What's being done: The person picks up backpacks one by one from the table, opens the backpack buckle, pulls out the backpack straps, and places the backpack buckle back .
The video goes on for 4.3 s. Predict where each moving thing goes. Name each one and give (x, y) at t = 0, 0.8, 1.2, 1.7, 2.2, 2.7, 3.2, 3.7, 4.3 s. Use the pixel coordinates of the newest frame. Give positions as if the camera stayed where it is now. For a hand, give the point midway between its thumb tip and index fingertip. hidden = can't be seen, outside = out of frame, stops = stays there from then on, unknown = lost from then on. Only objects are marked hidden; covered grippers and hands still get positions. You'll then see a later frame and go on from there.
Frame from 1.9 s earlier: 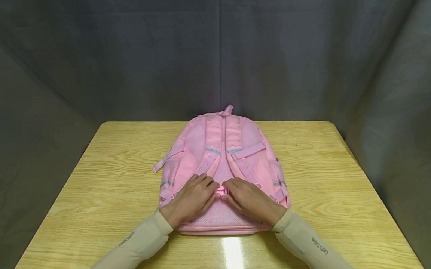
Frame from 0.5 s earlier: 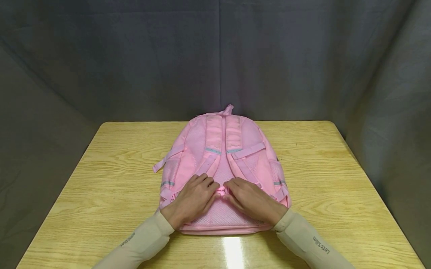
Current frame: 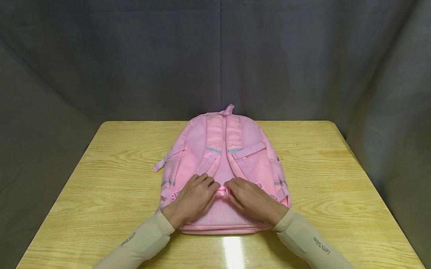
right hand: (225, 189) (227, 187) (228, 187) (230, 186) (229, 186) (228, 187) (226, 188) (225, 189) (233, 187)

